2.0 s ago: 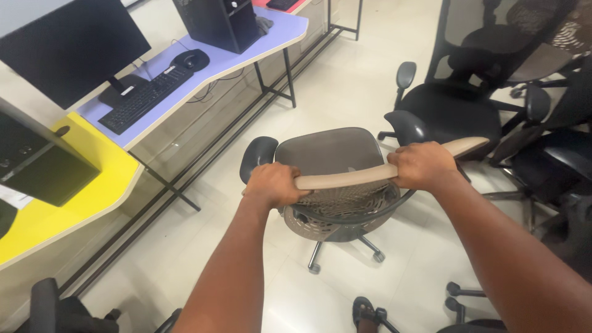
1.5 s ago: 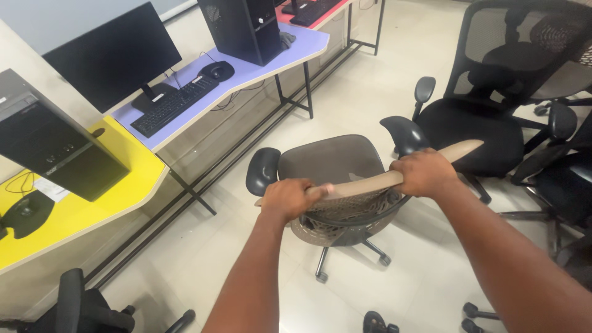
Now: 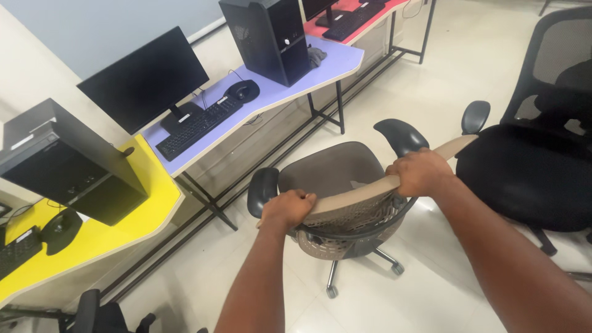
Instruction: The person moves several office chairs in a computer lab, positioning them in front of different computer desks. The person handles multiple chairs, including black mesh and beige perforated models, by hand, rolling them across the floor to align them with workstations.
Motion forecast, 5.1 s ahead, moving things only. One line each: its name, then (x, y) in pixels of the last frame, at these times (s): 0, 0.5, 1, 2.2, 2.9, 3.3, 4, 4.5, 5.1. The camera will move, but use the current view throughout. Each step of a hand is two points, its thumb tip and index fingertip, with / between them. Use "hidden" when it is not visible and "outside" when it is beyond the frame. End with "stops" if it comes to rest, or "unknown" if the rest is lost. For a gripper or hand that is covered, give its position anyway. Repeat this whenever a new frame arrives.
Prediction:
beige perforated office chair: (337, 203) (333, 190) (328, 191) (327, 170) (316, 163) (314, 162) (301, 154) (291, 154) (292, 159)
left hand: (312, 195)/(306, 196) (302, 186)/(298, 189) (298, 184)/(295, 186) (323, 149)/(315, 160) (312, 142)/(304, 159) (311, 139)/(300, 148) (294, 132)/(286, 142) (264, 140)/(259, 147) (272, 147)/(270, 155)
right hand: (401, 188)/(391, 180) (388, 160)/(383, 162) (388, 156)/(381, 159) (379, 131)/(364, 132) (364, 124)/(351, 124) (361, 118)/(347, 120) (340, 112)/(328, 113) (315, 120)/(312, 122) (325, 123)/(316, 124)

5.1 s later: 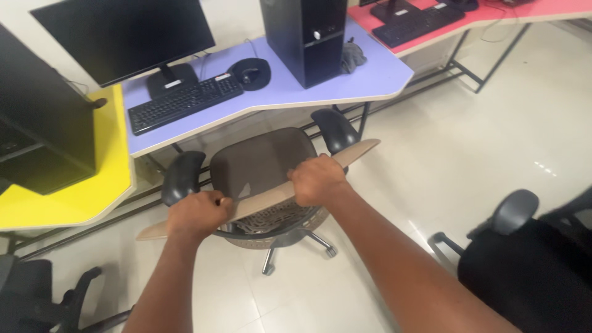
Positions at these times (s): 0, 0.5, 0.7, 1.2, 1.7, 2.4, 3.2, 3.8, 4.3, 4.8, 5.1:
beige perforated office chair: (266, 192) (263, 190) (262, 189) (261, 189) (261, 187) (262, 188) (247, 184) stops
left hand: (226, 201)/(225, 202) (217, 177)/(214, 184) (209, 179)/(208, 181) (212, 178)/(208, 184) (207, 178)/(205, 183) (212, 184)/(206, 192) (369, 200)/(366, 187) (545, 205)/(535, 204) (586, 183)/(572, 184) outside outside
right hand: (305, 191)/(296, 183) (297, 176)/(287, 167) (294, 181)/(284, 171) (294, 182)/(285, 168) (290, 184)/(281, 169) (297, 188)/(288, 174) (462, 199)/(436, 167) outside outside outside outside

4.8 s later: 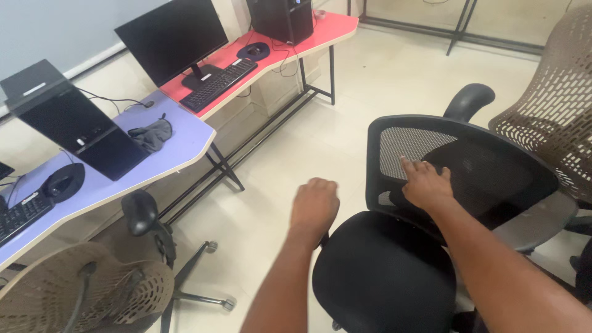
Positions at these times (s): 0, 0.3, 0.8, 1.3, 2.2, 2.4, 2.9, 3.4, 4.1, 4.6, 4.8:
black mesh office chair: (416, 227) (416, 227) (416, 227) (416, 229) (399, 242) (390, 250) (351, 257) (309, 250) (301, 250) (278, 251) (266, 249)
left hand: (331, 193)/(332, 196) (390, 182)/(388, 175) (407, 162)/(406, 157) (388, 164)/(386, 164) (330, 197)/(330, 195) (330, 205)/(331, 203) (358, 215)/(358, 210) (376, 224)/(377, 219) (375, 267)/(357, 239) (321, 302)/(317, 261) (291, 309)/(289, 275)
right hand: (406, 188)/(404, 157) (453, 177)/(461, 148) (499, 176)/(518, 143) (499, 170)/(516, 154) (493, 190)/(523, 185) (498, 219)/(531, 211) (433, 234)/(459, 217) (375, 216)/(389, 208) (353, 216)/(358, 211) (316, 224)/(327, 219) (298, 232)/(310, 228)

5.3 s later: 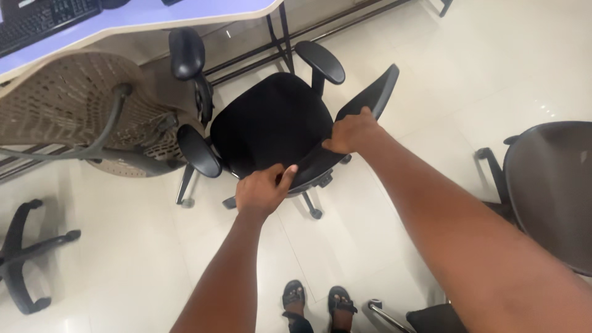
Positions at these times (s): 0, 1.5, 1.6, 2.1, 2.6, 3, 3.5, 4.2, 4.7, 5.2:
black mesh office chair: (289, 143) (297, 143) (295, 137) (298, 149) (303, 136) (305, 129) (311, 117) (307, 94) (306, 78) (303, 81)
left hand: (295, 168)/(282, 182) (249, 168)/(248, 172) (246, 166)/(247, 170) (261, 184)/(261, 189) (247, 153)/(250, 159) (245, 138)/(248, 144) (262, 123)/(262, 128) (293, 93)/(293, 98) (296, 66)/(297, 73) (281, 73)/(280, 79)
right hand: (327, 144)/(344, 143) (308, 162)/(321, 158) (308, 161)/(321, 159) (322, 175)/(333, 171) (312, 150)/(322, 151) (305, 132)/(315, 139) (329, 114)/(328, 119) (356, 68)/(351, 75) (361, 31)/(356, 44) (343, 42)/(344, 49)

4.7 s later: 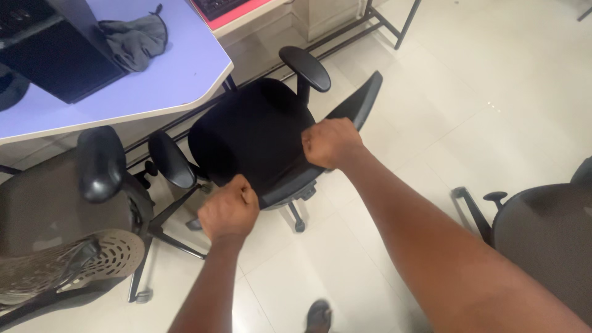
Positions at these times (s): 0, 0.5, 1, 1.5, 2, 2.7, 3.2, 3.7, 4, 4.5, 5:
black mesh office chair: (264, 153) (262, 156) (314, 102) stops
beige perforated office chair: (550, 240) (550, 240) (550, 240) (550, 240) (550, 240) outside outside outside outside outside (549, 257)
left hand: (242, 189)/(243, 195) (224, 195)/(224, 200) (347, 123)/(348, 125) (579, 67)/(575, 77) outside outside outside outside outside outside outside
right hand: (314, 144)/(311, 154) (294, 156)/(297, 159) (408, 137)/(394, 116) outside outside outside outside outside outside outside outside

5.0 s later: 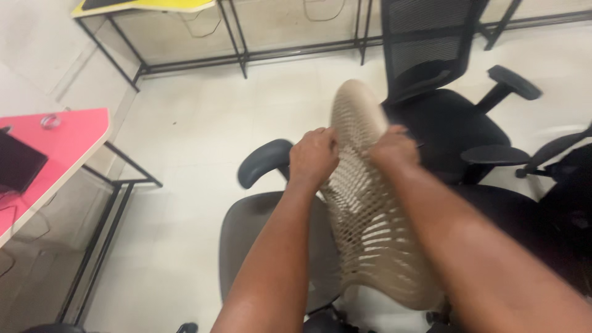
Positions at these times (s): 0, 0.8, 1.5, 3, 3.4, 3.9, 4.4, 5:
beige perforated office chair: (338, 227) (261, 224) (248, 226) (232, 257) (228, 269) (215, 269) (181, 281) (174, 275)
left hand: (334, 143)/(334, 142) (300, 171)/(277, 158) (300, 166)/(263, 153) (279, 231)/(271, 182) (258, 262)/(262, 203) (215, 281)/(236, 219) (131, 323)/(154, 279) (140, 269)/(136, 277)
right hand: (362, 151)/(410, 124) (269, 142)/(282, 109) (245, 147)/(254, 106) (257, 156)/(265, 144) (260, 162)/(267, 145) (249, 169)/(256, 158) (217, 197)/(226, 191) (189, 182)/(198, 180)

